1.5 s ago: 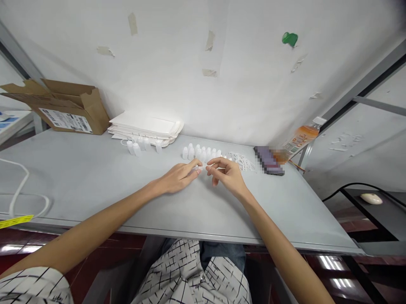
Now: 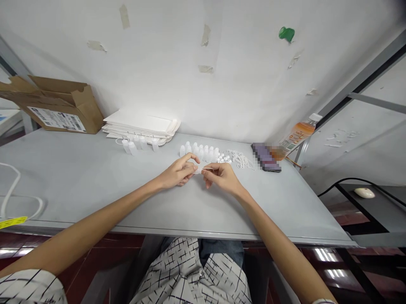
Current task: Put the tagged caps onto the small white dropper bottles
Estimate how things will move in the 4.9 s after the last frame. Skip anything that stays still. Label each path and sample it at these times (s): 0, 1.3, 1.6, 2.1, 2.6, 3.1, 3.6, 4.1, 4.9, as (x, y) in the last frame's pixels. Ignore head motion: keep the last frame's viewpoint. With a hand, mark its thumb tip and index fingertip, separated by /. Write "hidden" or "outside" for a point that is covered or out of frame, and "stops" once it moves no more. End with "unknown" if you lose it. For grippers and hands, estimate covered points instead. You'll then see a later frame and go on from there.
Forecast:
right hand: (202, 172)/(202, 178) (202, 172)/(202, 177) (202, 168)/(204, 170) (205, 168)/(206, 169) (203, 168)/(207, 169) stops

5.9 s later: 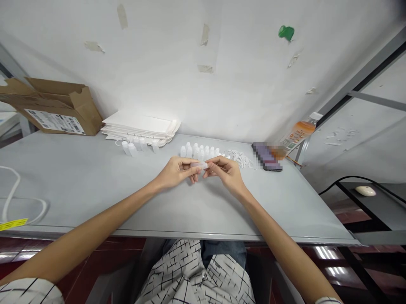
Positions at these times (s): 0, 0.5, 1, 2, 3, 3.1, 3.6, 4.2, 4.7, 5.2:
thin white plastic tag strap: (207, 168) (208, 168) (208, 169) (208, 174) (206, 171) (206, 171) (206, 173) (207, 186) (208, 184) (207, 181)
left hand: (203, 169)/(205, 169) (201, 162)/(187, 175) (202, 164)/(192, 175) (200, 171)/(203, 179) (199, 169)/(199, 180) (199, 168)/(197, 181) (200, 170)/(201, 178) (200, 171)/(203, 176) (199, 171)/(201, 178) (202, 166)/(189, 177)
right hand: (208, 164)/(207, 166) (207, 171)/(206, 170) (207, 173)/(206, 171) (204, 176)/(206, 175) (202, 173)/(202, 173) (202, 173)/(202, 174) (203, 174)/(202, 172) (201, 175)/(205, 174) (201, 174)/(205, 173) (202, 174)/(201, 175)

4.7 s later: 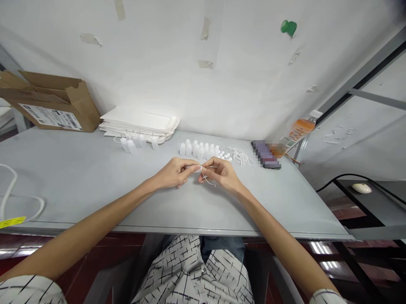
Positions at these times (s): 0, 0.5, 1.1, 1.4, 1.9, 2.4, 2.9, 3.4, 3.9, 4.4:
thin white plastic tag strap: (208, 181) (206, 178) (207, 179) (207, 180) (203, 173) (202, 172) (202, 173) (200, 175) (200, 178) (200, 174)
left hand: (199, 168)/(201, 175) (202, 163)/(188, 173) (203, 163)/(187, 173) (203, 165)/(189, 175) (201, 169)/(202, 178) (200, 169)/(200, 177) (203, 167)/(195, 177) (202, 163)/(194, 173) (197, 160)/(194, 171) (206, 167)/(204, 172)
right hand: (201, 170)/(204, 170) (202, 171)/(200, 171) (202, 174)/(202, 171) (202, 173)/(205, 172) (201, 172)/(206, 173) (202, 171)/(205, 171) (200, 173)/(203, 174) (199, 172)/(199, 173) (201, 170)/(197, 170) (209, 159)/(204, 164)

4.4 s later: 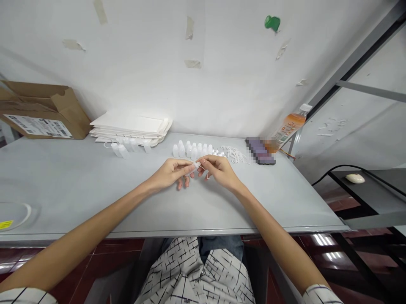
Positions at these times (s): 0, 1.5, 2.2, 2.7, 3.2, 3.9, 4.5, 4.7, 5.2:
small translucent white dropper bottle: (193, 167) (185, 163) (185, 161) (192, 169) stops
thin white plastic tag strap: (192, 175) (190, 171) (188, 168) hidden hidden hidden hidden (199, 166) (197, 165)
small white bottle cap: hidden (222, 159) (224, 159) (197, 165) stops
left hand: (198, 168)/(197, 172) (188, 158)/(189, 166) (188, 163)/(190, 166) (193, 166)/(199, 172) (194, 166)/(197, 172) (192, 167)/(199, 165) stops
right hand: (200, 159)/(196, 165) (225, 162)/(222, 164) (225, 159)/(224, 163) (201, 163)/(198, 165) (197, 168)/(196, 168) (196, 170)/(196, 169) (199, 160)/(202, 174) (197, 165)/(198, 170) (197, 163)/(200, 172)

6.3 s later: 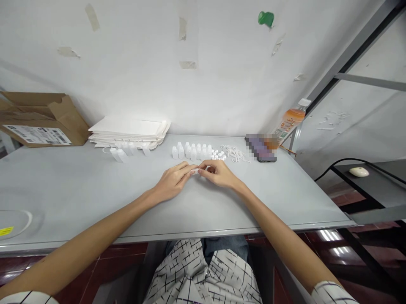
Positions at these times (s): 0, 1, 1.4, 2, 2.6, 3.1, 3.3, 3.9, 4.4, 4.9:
small translucent white dropper bottle: (193, 171) (195, 171) (193, 170) (193, 171) (193, 170) (193, 169) (193, 170) (191, 166) (190, 168) (184, 170)
thin white plastic tag strap: (199, 170) hidden hidden hidden hidden hidden hidden (201, 162) (203, 163) (199, 171)
right hand: (198, 171)/(199, 175) (197, 164)/(204, 177) (196, 167)/(203, 177) (195, 166)/(204, 177) (196, 164)/(204, 176) (196, 164)/(203, 175) (196, 165)/(202, 176) (203, 157)/(205, 163) (206, 157)/(208, 158) (202, 166)/(201, 161)

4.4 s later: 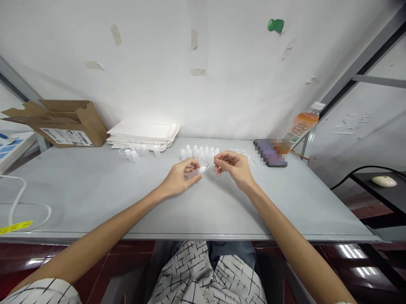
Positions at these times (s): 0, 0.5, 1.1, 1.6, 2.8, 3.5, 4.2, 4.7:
thin white plastic tag strap: (211, 165) (206, 173) (206, 177) stops
left hand: (202, 177)/(200, 169) (198, 174)/(203, 173) (202, 171)/(205, 176) (202, 172)/(205, 177) (202, 172)/(205, 177) (202, 174)/(203, 179) stops
right hand: (214, 160)/(216, 161) (209, 168)/(208, 164) (208, 171)/(207, 166) (209, 171)/(207, 166) (209, 173)/(207, 167) (208, 175)/(204, 170) (206, 177)/(205, 176) (206, 177)/(206, 177)

